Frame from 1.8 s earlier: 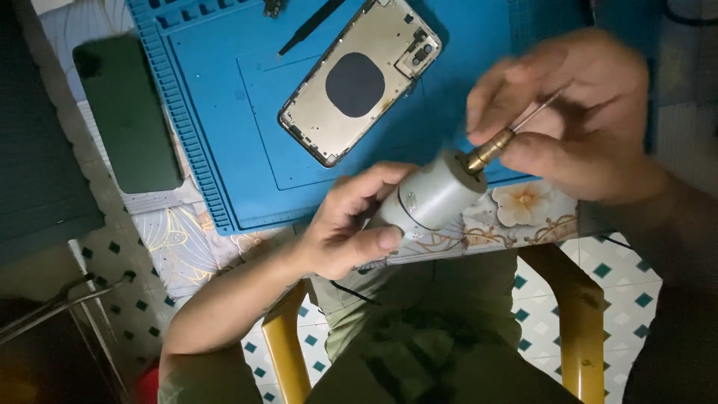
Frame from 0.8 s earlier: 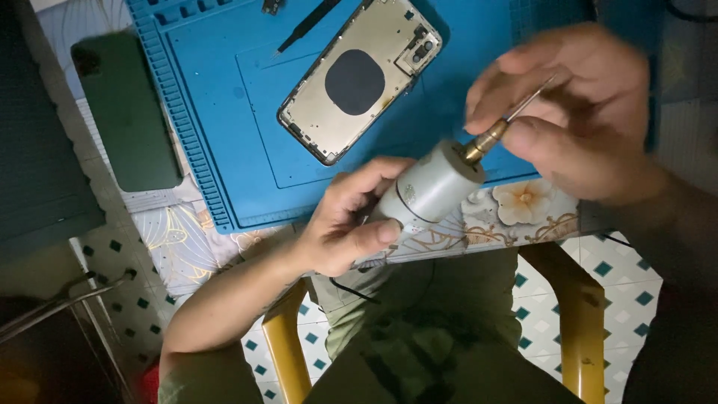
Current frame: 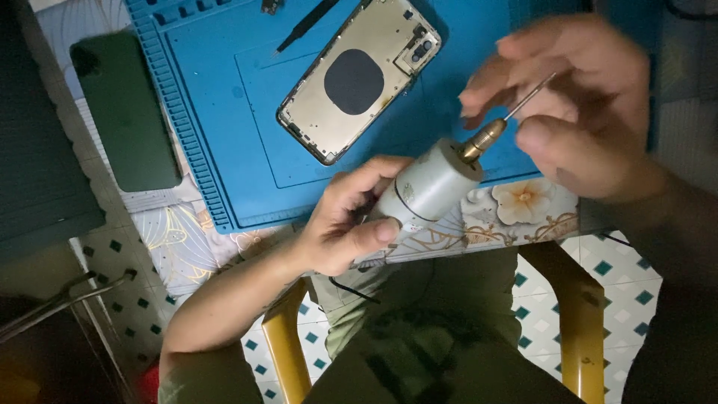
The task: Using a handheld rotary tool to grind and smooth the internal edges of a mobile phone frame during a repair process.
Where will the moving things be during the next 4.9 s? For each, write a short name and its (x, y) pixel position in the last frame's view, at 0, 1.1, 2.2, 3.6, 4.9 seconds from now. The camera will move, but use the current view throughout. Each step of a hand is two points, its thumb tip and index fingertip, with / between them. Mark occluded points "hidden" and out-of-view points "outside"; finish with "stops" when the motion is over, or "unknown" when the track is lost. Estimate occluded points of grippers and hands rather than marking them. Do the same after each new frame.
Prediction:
gray corded rotary tool: (408, 204) (385, 214) (369, 213) (375, 208) (369, 210)
left hand: (390, 232)/(422, 178) (412, 240)/(420, 158) (425, 224)/(419, 165) (428, 216)/(408, 155) (421, 222)/(406, 148)
right hand: (524, 132)/(505, 53) (461, 166)/(441, 103) (440, 168)/(426, 112) (434, 171)/(415, 146) (431, 187)/(428, 173)

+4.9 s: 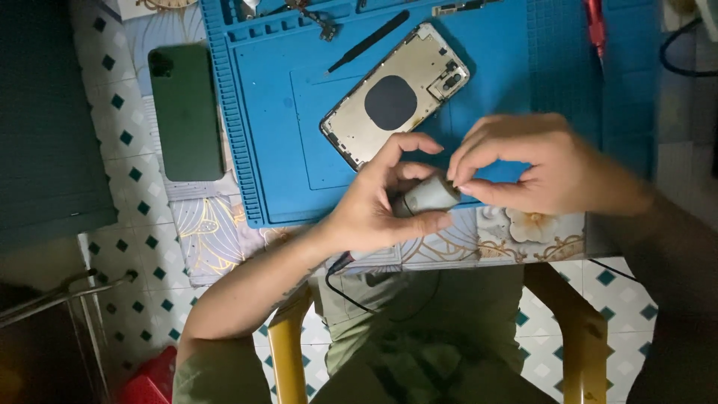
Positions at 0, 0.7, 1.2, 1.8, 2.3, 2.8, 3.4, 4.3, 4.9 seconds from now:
gray corded rotary tool: (402, 209) (401, 222) (398, 216) (395, 221) (372, 187) (370, 191) (368, 198) (364, 182) (359, 193)
left hand: (448, 222)/(441, 155) (429, 213)/(444, 170) (434, 221)/(442, 177) (438, 220)/(449, 183) (425, 189)/(429, 154) (436, 198)/(418, 159) (437, 208)/(424, 172) (429, 196)/(421, 160) (426, 209)/(416, 175)
right hand: (458, 194)/(457, 180) (462, 210)/(445, 164) (458, 221)/(447, 179) (462, 232)/(454, 181) (444, 168)/(441, 170) (435, 178)/(441, 161) (437, 191)/(447, 180) (438, 167)/(448, 185) (437, 187)/(451, 181)

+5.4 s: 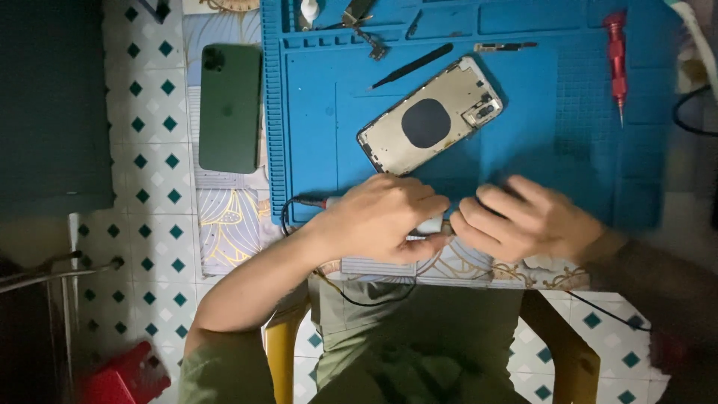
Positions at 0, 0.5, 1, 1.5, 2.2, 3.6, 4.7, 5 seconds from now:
gray corded rotary tool: (385, 215) (387, 209) (386, 200) (389, 196) (387, 174) (608, 184) (533, 232) (533, 227)
open silver phone frame: (431, 119) (431, 119) (431, 119) (431, 119) (431, 119) (458, 136) (449, 113) (449, 113)
left hand: (444, 236)/(427, 221) (452, 230)/(447, 201) (450, 224)/(446, 192) (453, 220)/(447, 201) (449, 174)/(454, 162) (426, 148)/(409, 147) (415, 152)/(426, 121) (415, 156)/(425, 122)
right hand: (461, 216)/(465, 210) (467, 217)/(479, 228) (465, 215)/(477, 222) (466, 219)/(480, 226) (490, 186)/(497, 216) (563, 209)/(630, 192) (494, 232)/(512, 216) (495, 231)/(519, 211)

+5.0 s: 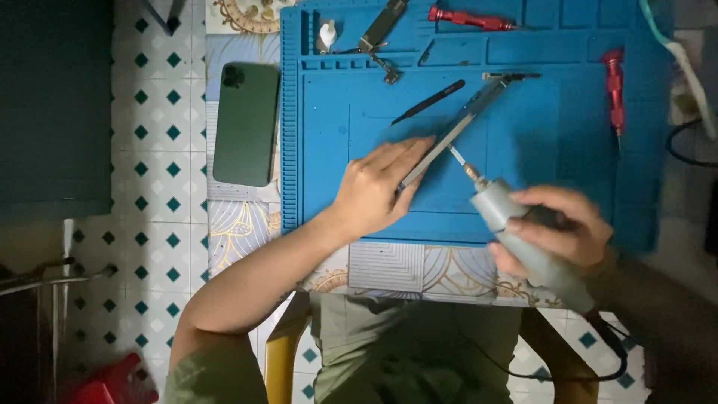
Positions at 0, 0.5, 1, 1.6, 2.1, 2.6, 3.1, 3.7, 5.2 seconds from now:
gray corded rotary tool: (530, 242) (518, 249) (516, 252) (513, 260) (513, 263) (517, 259) (515, 258) (516, 257) (519, 252)
right hand: (493, 246)/(516, 227) (482, 252)/(504, 238) (481, 255)/(500, 240) (479, 265)/(499, 249) (479, 267)/(498, 248) (483, 259)/(506, 245) (483, 258)/(503, 247) (483, 261)/(506, 244) (483, 253)/(512, 236)

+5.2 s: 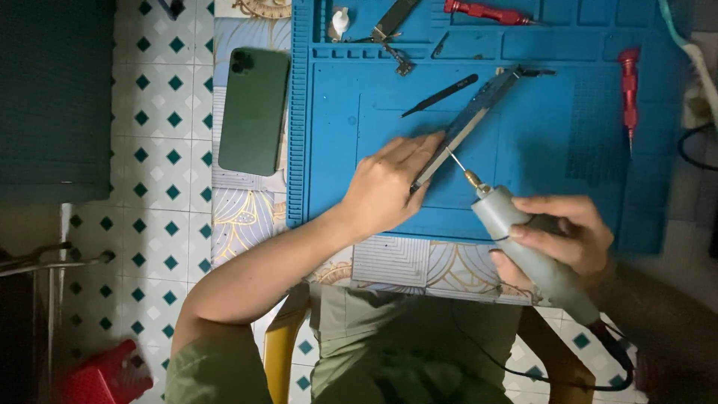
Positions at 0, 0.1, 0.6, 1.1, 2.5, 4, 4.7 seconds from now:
gray corded rotary tool: (528, 251) (524, 258) (528, 255) (525, 256) (516, 270) (522, 263) (517, 269)
right hand: (491, 251)/(522, 235) (490, 259)/(514, 245) (491, 252)/(518, 239) (490, 252)/(513, 242) (483, 274)/(503, 258) (485, 266)/(509, 249) (485, 269)/(502, 257)

